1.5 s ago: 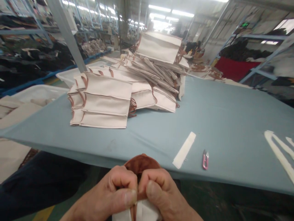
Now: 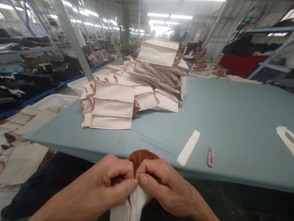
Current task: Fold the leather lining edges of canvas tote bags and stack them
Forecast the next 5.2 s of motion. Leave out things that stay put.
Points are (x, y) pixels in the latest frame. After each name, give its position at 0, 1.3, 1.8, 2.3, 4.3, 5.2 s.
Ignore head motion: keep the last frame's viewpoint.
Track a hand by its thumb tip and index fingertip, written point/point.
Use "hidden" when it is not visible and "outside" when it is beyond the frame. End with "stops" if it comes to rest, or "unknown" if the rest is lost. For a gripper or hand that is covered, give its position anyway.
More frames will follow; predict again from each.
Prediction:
cream canvas tote bag with brown lining: (136, 193) (136, 179) hidden hidden (156, 154) (159, 165)
white fabric strip: (189, 148) (189, 148) (189, 148) (189, 148) (207, 109) (164, 138)
left hand: (136, 179)/(118, 190) (134, 148)/(124, 163) unknown
right hand: (137, 175)/(145, 189) (129, 136)/(132, 146) unknown

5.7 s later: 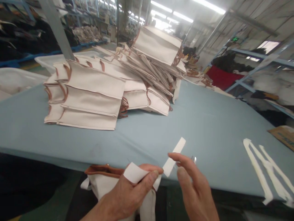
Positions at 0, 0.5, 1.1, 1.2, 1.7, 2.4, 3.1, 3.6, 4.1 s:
cream canvas tote bag with brown lining: (117, 193) (122, 204) (106, 210) (107, 212) (124, 204) (114, 203) (112, 206) (111, 200) (118, 198)
white fabric strip: (140, 175) (154, 164) (112, 190) (112, 190) (134, 190) (130, 185) (128, 187) (123, 191) (121, 197)
left hand: (154, 173)/(163, 171) (128, 158)/(134, 164) (105, 184)/(92, 203) (104, 184)/(93, 205) (126, 172)/(119, 195) (117, 169)/(115, 189) (120, 181)/(119, 193) (119, 185)/(123, 195) (122, 182)/(119, 199)
right hand: (174, 167)/(170, 158) (158, 147)/(155, 156) (116, 178)/(116, 190) (117, 179)/(117, 191) (134, 179)/(135, 193) (124, 174)/(126, 186) (122, 175)/(124, 189) (129, 176)/(127, 192) (127, 162)/(129, 184)

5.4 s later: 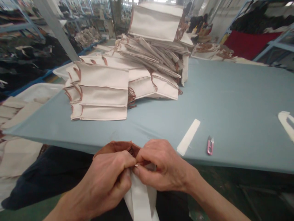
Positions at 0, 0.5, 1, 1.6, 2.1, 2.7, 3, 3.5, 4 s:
cream canvas tote bag with brown lining: (136, 187) (139, 182) (139, 180) (137, 187) (144, 187) (142, 187) (145, 185) (144, 174) (138, 174)
white fabric strip: (140, 200) (138, 193) (149, 191) (145, 201) (137, 203) (145, 204) (146, 212) (165, 202) (143, 186)
left hand: (125, 165)/(136, 172) (130, 166)/(142, 172) (135, 156)/(131, 172) (146, 165)/(127, 180) (140, 181)/(120, 191) (142, 171)/(136, 187) (142, 183)/(130, 202) (143, 164)/(130, 183) (123, 157)/(127, 164)
right hand: (136, 166)/(144, 174) (135, 165)/(145, 173) (152, 164)/(155, 174) (144, 170)/(149, 181) (146, 170)/(149, 180) (150, 165)/(151, 177) (145, 162)/(152, 173) (144, 141)/(154, 154) (134, 135)/(140, 152)

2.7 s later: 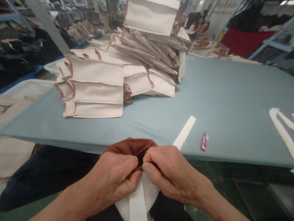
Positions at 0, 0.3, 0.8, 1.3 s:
cream canvas tote bag with brown lining: (136, 184) (138, 182) (137, 171) (131, 172)
white fabric strip: (137, 201) (139, 208) (157, 197) (135, 183)
left hand: (136, 168)/(129, 184) (135, 180)/(123, 200) (136, 161)/(123, 181) (114, 154)/(120, 161)
right hand: (143, 162)/(145, 174) (138, 159)/(146, 170) (138, 138)/(148, 151) (127, 132)/(134, 149)

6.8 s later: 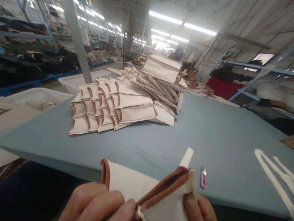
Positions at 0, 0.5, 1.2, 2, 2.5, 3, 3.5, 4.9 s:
cream canvas tote bag with brown trim: (137, 179) (153, 193) (125, 193) (138, 200) (141, 198) (133, 204) (142, 201) (151, 213)

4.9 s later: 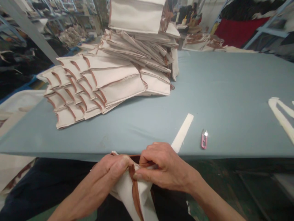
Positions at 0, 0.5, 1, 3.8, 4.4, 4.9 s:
cream canvas tote bag with brown trim: (133, 187) (139, 184) (140, 188) (139, 189) (134, 195) (127, 195)
left hand: (128, 157)/(131, 178) (134, 159)/(134, 179) (135, 165)/(136, 182) unknown
right hand: (129, 173)/(146, 175) (137, 170)/(146, 167) (140, 169)/(135, 165) (139, 170)/(145, 184) (134, 184)/(147, 193) (132, 197)/(144, 213)

